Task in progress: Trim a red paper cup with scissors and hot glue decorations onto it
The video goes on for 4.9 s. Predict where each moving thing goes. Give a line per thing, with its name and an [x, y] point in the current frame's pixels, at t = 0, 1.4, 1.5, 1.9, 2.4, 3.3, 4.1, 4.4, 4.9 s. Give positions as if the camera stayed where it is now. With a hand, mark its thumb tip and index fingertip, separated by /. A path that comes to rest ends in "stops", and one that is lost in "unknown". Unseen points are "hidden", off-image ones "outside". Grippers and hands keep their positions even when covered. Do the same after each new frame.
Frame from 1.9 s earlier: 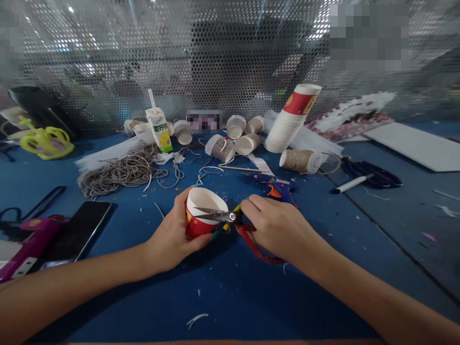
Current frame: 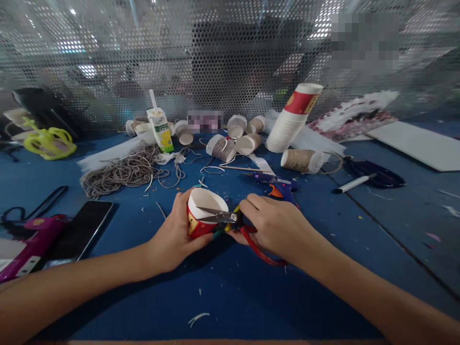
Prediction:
red and yellow handled scissors: [239, 221] [241, 211] [240, 213] [240, 210] [240, 215] [240, 220] [239, 218] [242, 210] [240, 220]
left hand: [210, 231]/[199, 192] [208, 221]/[194, 186] [209, 221]/[195, 186] [208, 223]/[194, 187] [209, 228]/[194, 189] stops
right hand: [230, 224]/[246, 216] [238, 213]/[247, 208] [238, 213]/[244, 205] [238, 210]/[244, 202] [243, 211]/[245, 203] [251, 214]/[246, 214] [238, 218]/[245, 215] [237, 214]/[247, 208] [245, 217]/[246, 212]

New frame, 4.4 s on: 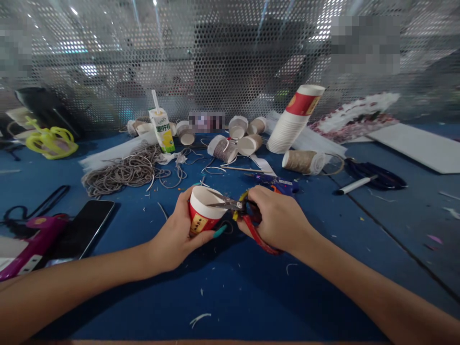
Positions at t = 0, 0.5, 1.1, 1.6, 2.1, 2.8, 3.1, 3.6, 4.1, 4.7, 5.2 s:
red and yellow handled scissors: [243, 211] [241, 220] [241, 221] [246, 206] [253, 202] [238, 217] [239, 215] [239, 217] [238, 224] stops
left hand: [212, 229]/[198, 187] [211, 231]/[198, 191] [211, 232]/[199, 189] [209, 230]/[194, 184] [206, 222]/[198, 189] [213, 230]/[195, 187] [213, 231]/[198, 187] [209, 230]/[198, 186] [208, 234]/[199, 188] [205, 229]/[198, 189] [206, 230]/[203, 190]
right hand: [238, 215]/[249, 209] [247, 218]/[248, 213] [236, 222]/[246, 216] [245, 208]/[253, 213] [245, 198]/[250, 194] [237, 219]/[242, 213] [239, 216]/[245, 212] [243, 217]/[241, 210] [247, 219]/[239, 212] [236, 223]/[238, 213] [236, 224]/[239, 216]

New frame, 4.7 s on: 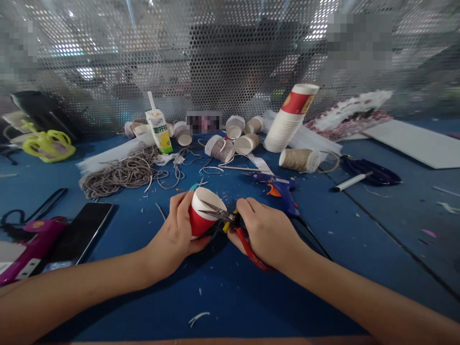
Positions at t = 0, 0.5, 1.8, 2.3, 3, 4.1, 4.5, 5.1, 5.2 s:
red and white paper cup: [206, 212] [209, 213] [208, 210] [207, 213] [212, 221] [211, 221] [213, 224] [211, 217] [212, 216]
red and yellow handled scissors: [236, 223] [237, 225] [242, 204] [241, 207] [244, 209] [244, 210] [244, 212] [247, 202] [246, 204]
left hand: [203, 229]/[195, 188] [204, 230]/[200, 190] [209, 229]/[205, 191] [207, 228]/[199, 193] [206, 232]/[203, 199] [204, 233]/[201, 199] [206, 240]/[206, 202] [210, 237]/[204, 200] [212, 238]/[206, 199]
right hand: [234, 222]/[236, 212] [234, 223]/[237, 214] [244, 202]/[247, 198] [246, 206]/[246, 203] [251, 205]/[245, 196] [254, 206]/[247, 204] [255, 207]/[246, 204] [244, 201]/[254, 201] [248, 200]/[251, 201]

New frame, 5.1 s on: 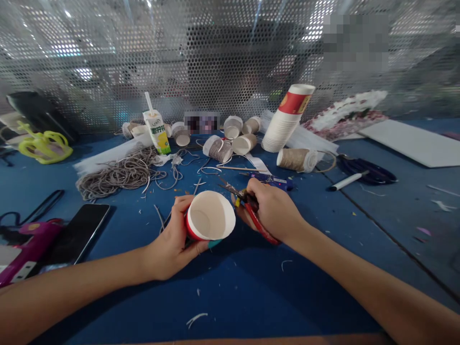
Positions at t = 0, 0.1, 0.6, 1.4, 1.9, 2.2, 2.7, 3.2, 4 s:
red and white paper cup: [209, 217] [210, 216] [211, 221] [213, 222] [215, 225] [215, 225] [214, 235] [215, 244] [212, 229]
red and yellow handled scissors: [245, 202] [243, 204] [243, 206] [244, 205] [244, 208] [245, 208] [241, 213] [239, 218] [240, 211]
left hand: [208, 237]/[202, 200] [210, 238]/[203, 199] [209, 243]/[208, 201] [207, 248]/[212, 204] [208, 251]/[218, 206] [208, 252]/[216, 206] [209, 263]/[219, 215] [206, 270]/[223, 224] [212, 261]/[213, 208]
right hand: [242, 201]/[252, 201] [246, 200]/[249, 201] [252, 202]/[245, 199] [247, 201]/[247, 202] [253, 203]/[246, 202] [254, 201]/[248, 203] [248, 208]/[244, 206] [249, 211]/[240, 208] [245, 207]/[242, 204]

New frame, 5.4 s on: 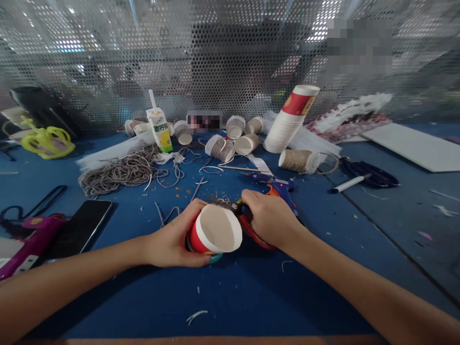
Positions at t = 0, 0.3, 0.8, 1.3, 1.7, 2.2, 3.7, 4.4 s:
red and white paper cup: [215, 229] [212, 217] [210, 219] [210, 217] [211, 218] [210, 214] [210, 237] [208, 244]
red and yellow handled scissors: [240, 211] [248, 199] [241, 207] [242, 206] [243, 209] [246, 204] [240, 215] [238, 219]
left hand: [212, 259]/[219, 214] [209, 248]/[210, 199] [215, 251]/[210, 202] [214, 242]/[205, 204] [215, 245]/[206, 205] [212, 242]/[213, 203] [208, 273]/[217, 219] [201, 284]/[219, 230]
right hand: [250, 209]/[244, 209] [239, 202]/[248, 203] [249, 207]/[245, 206] [255, 206]/[245, 202] [252, 208]/[245, 206] [244, 203]/[249, 206] [247, 212]/[241, 212] [246, 214]/[240, 215]

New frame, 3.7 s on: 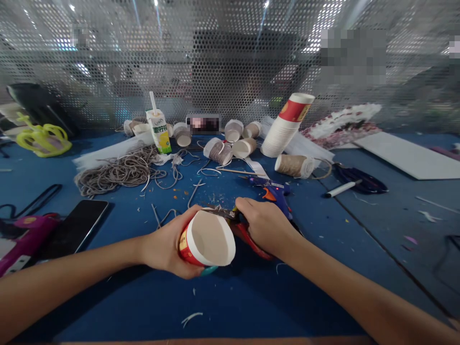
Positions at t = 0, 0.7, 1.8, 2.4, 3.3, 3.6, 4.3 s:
red and white paper cup: [207, 239] [205, 245] [206, 220] [206, 225] [205, 234] [203, 239] [203, 237]
left hand: [204, 275]/[214, 221] [197, 286]/[215, 232] [208, 249]/[209, 202] [207, 251]/[211, 209] [200, 261]/[209, 223] [192, 274]/[209, 233] [192, 270]/[217, 219]
right hand: [244, 215]/[238, 214] [243, 217]/[236, 218] [247, 209]/[240, 205] [251, 213]/[241, 205] [238, 218]/[236, 209] [240, 216]/[235, 212] [245, 217]/[237, 215]

